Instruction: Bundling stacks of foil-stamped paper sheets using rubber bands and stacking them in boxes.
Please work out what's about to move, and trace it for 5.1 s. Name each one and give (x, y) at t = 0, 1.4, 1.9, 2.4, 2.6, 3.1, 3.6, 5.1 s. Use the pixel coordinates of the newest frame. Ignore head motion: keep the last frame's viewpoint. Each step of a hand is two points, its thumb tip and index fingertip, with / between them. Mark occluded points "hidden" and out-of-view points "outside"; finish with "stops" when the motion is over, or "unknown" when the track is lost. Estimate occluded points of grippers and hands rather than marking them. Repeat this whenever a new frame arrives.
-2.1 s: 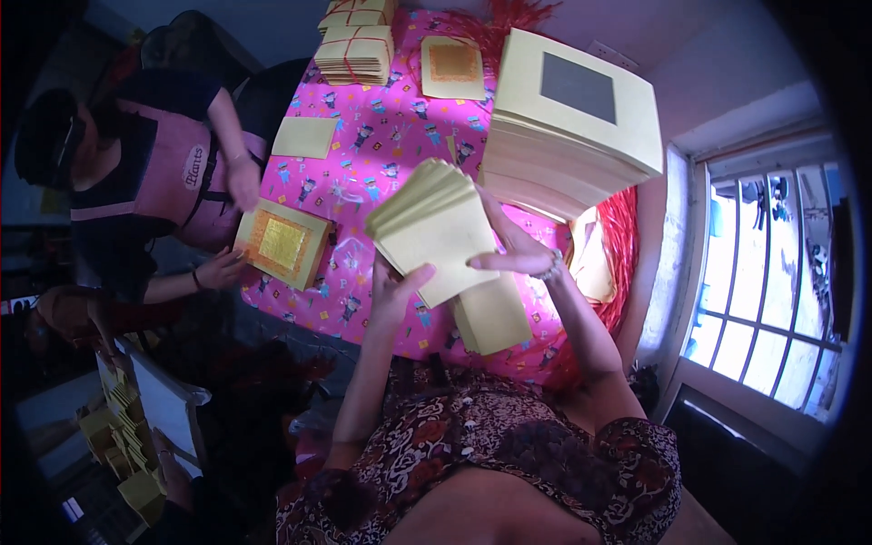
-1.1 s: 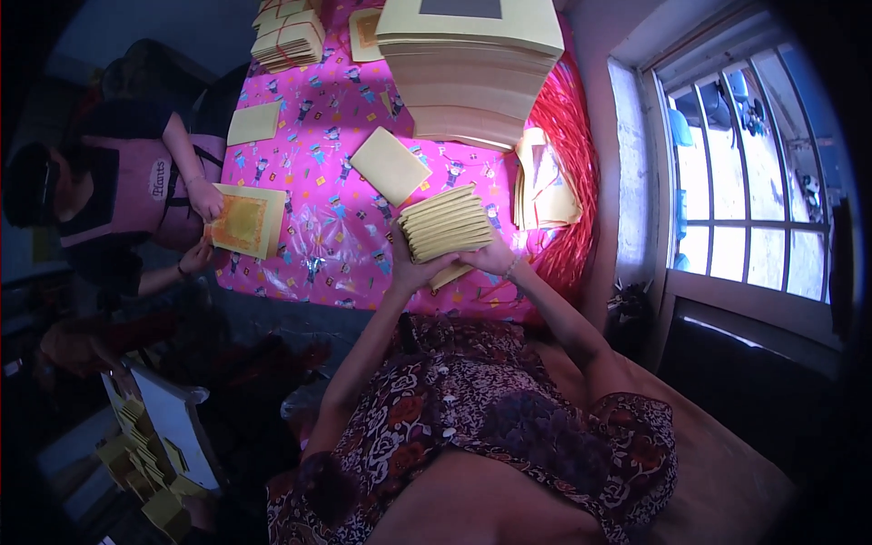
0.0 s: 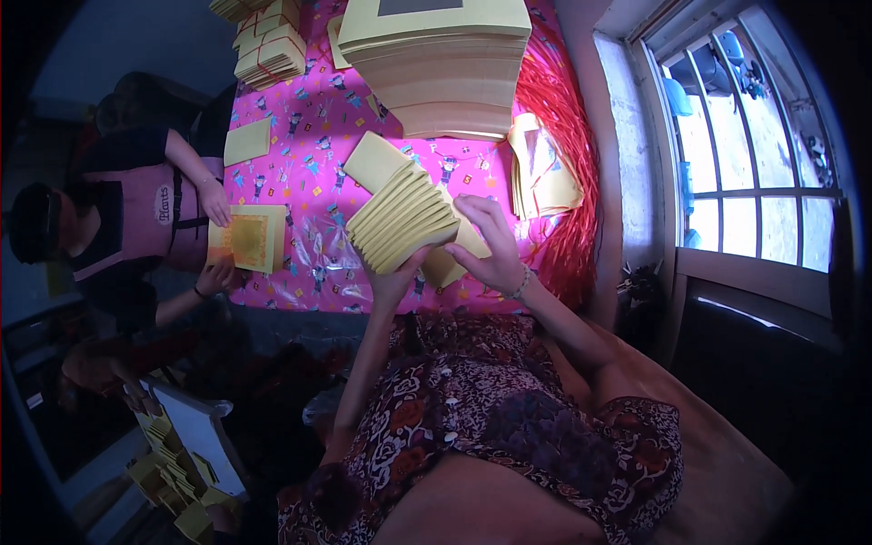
stack of folded yellow paper sheets: (402, 221) (446, 241) (437, 241) (430, 244) (430, 241) (429, 223) (434, 220) (443, 218)
left hand: (425, 249)/(396, 225) (449, 263)/(412, 225) (403, 257)/(391, 249) (398, 248)/(378, 239) (409, 242)/(407, 230) (413, 215)/(425, 213) (415, 207)/(436, 212) (416, 191)/(429, 198)
right hand: (449, 249)/(456, 204) (448, 237)/(453, 199) (428, 227)/(428, 206) (422, 233)/(433, 208) (422, 226)/(425, 217) (421, 197)/(429, 192) (440, 202)/(451, 191) (457, 174)/(455, 190)

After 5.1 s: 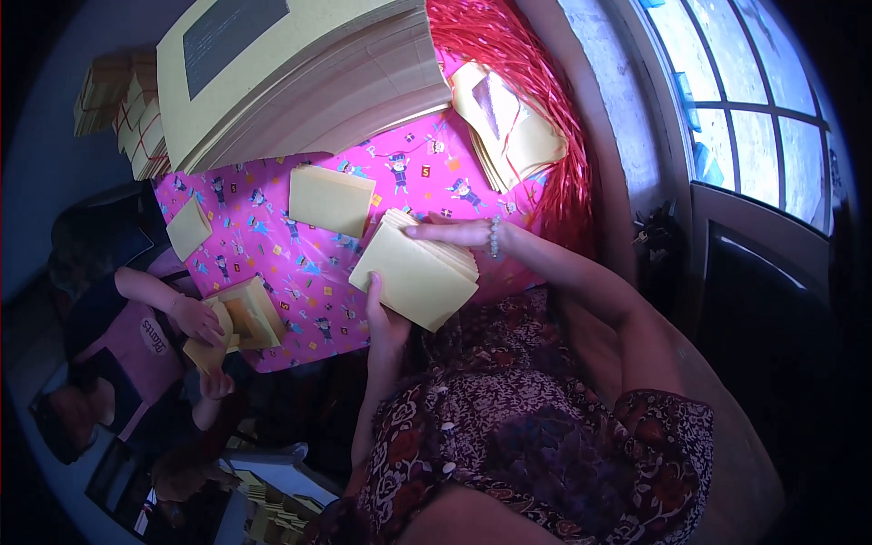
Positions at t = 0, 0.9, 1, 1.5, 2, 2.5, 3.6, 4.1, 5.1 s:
red plastic string: hidden hidden hidden hidden hidden hidden hidden (564, 128) (431, 422)
left hand: (371, 275)/(389, 258) (358, 287)/(348, 274) (340, 275)/(333, 262) (372, 221)/(385, 224) (373, 227)/(385, 230) unknown
right hand: (407, 238)/(415, 225) (506, 219)/(485, 218) (516, 229)/(494, 230) (499, 250)/(453, 249) (502, 253)/(452, 252) (502, 257)/(456, 255) (532, 205)/(538, 193) (563, 122)/(566, 121) (495, 385)/(501, 369)

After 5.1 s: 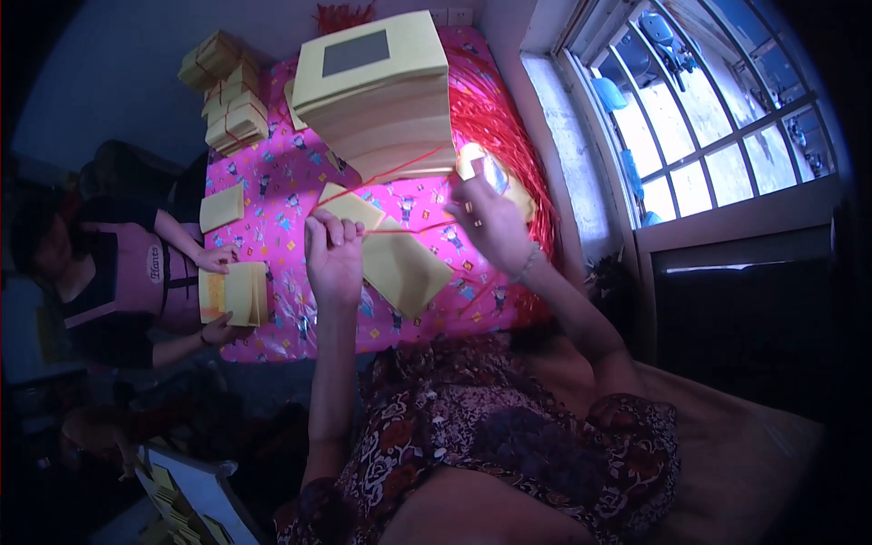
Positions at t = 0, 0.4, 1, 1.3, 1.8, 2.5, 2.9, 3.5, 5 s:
stack of folded yellow paper sheets: (406, 270) (406, 270) (406, 270) (406, 270) (405, 275) (408, 281) (408, 280) (408, 274) (383, 268)
red plastic string: (402, 230) (376, 204) (368, 270) (386, 273) (401, 275) (406, 282) (406, 280) (408, 274) (367, 242)
left hand: (309, 216)/(327, 215) (308, 217)/(331, 210) (298, 316)/(307, 301) (332, 311)/(340, 303) (366, 297)/(376, 293) (367, 297)/(373, 297) (367, 297)/(375, 296) (377, 283)/(388, 275) (390, 260)/(385, 255)
right hand: (450, 211)/(455, 203) (400, 194)/(383, 200) (418, 230)/(411, 234) (422, 238)/(423, 247) (413, 241)/(415, 250) (407, 249)/(407, 250) (405, 251)/(405, 253) (406, 245)/(404, 246) (379, 264)/(381, 255)

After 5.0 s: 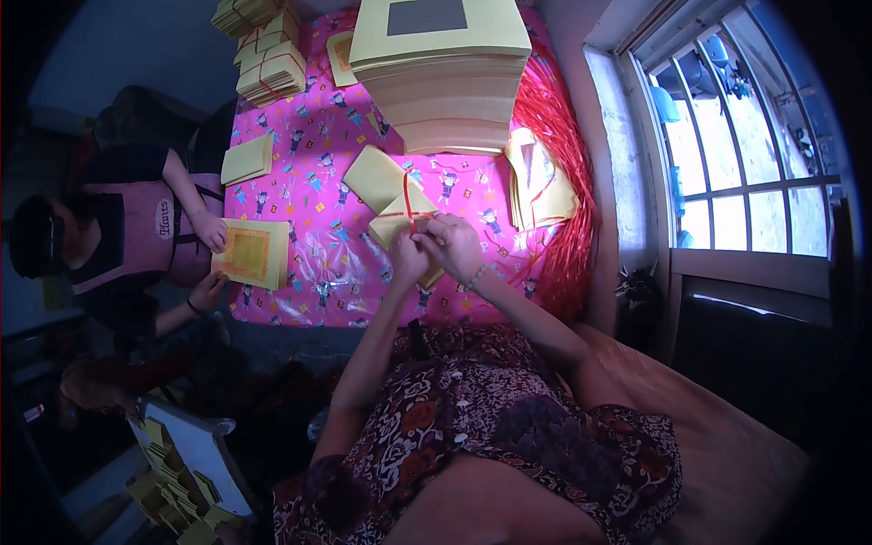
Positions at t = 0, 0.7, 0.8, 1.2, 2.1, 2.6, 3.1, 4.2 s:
stack of folded yellow paper sheets: (405, 232) (405, 232) (405, 232) (405, 232) (405, 232) (417, 239) (422, 240) (415, 237)
red plastic string: (409, 214) (433, 230) (435, 231) (432, 226) (416, 246) (416, 237) (416, 249) (417, 227)
left hand: (428, 235)/(423, 230) (426, 223)/(431, 216) (427, 223)/(432, 215) (431, 226)/(437, 219) (378, 199)/(387, 200) (383, 196)/(388, 199) (387, 199)/(397, 202) (394, 217)/(407, 208)
right hand: (421, 238)/(425, 229) (457, 266)/(465, 258) (453, 270)/(454, 268) (459, 230)/(448, 234) (456, 282)/(450, 291) (451, 262)/(447, 270) (473, 247)/(471, 252) (448, 239)/(453, 234)

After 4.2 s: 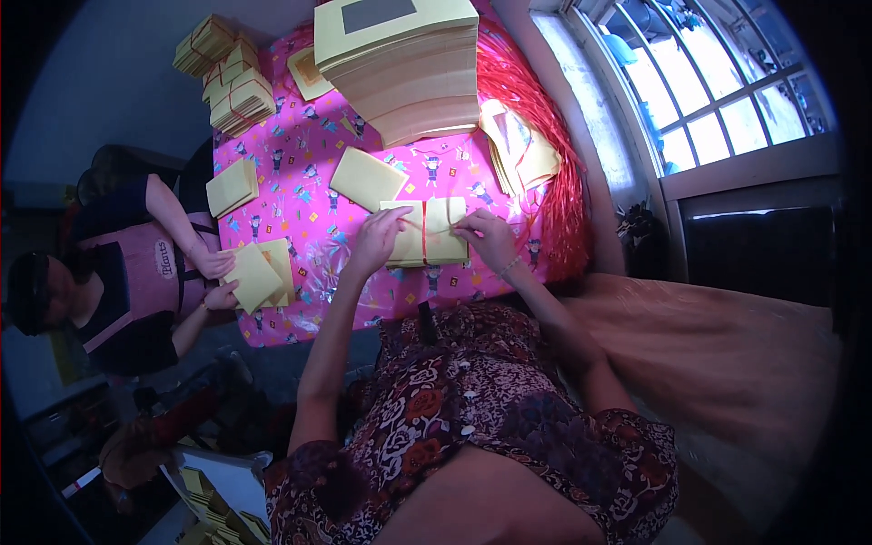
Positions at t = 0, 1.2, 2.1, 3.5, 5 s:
left hand: (398, 223)/(409, 210) (427, 226)/(431, 218) (430, 218)/(433, 220) (447, 223)/(443, 223) (446, 239)/(450, 233)
right hand: (459, 232)/(462, 226) (437, 227)/(441, 226) (440, 238)/(450, 235) (463, 245)/(464, 237) (452, 238)/(457, 233)

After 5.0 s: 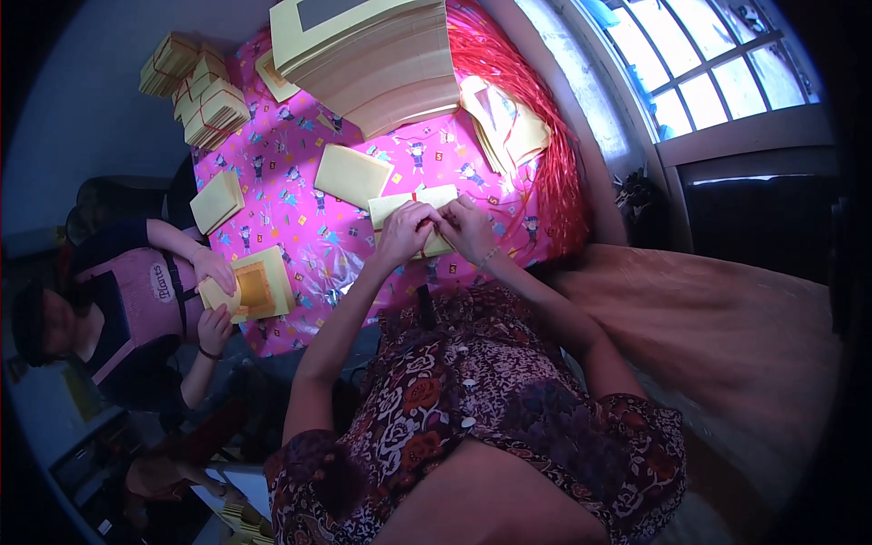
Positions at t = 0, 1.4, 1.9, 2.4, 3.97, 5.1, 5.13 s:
red plastic string: (420, 217) (414, 220) (416, 222) (407, 233) (423, 241) (416, 228) (417, 230)
left hand: (433, 222)/(436, 216) (397, 242)/(366, 215) (390, 246)/(375, 229) (351, 238)/(361, 226) (369, 232)/(384, 218) (393, 200)/(376, 181) (395, 202)/(377, 181)
right hand: (439, 221)/(444, 215) (451, 238)/(459, 186) (442, 246)/(448, 202) (460, 236)/(463, 227) (414, 204)/(406, 196) (451, 210)/(464, 195) (451, 213)/(465, 198)

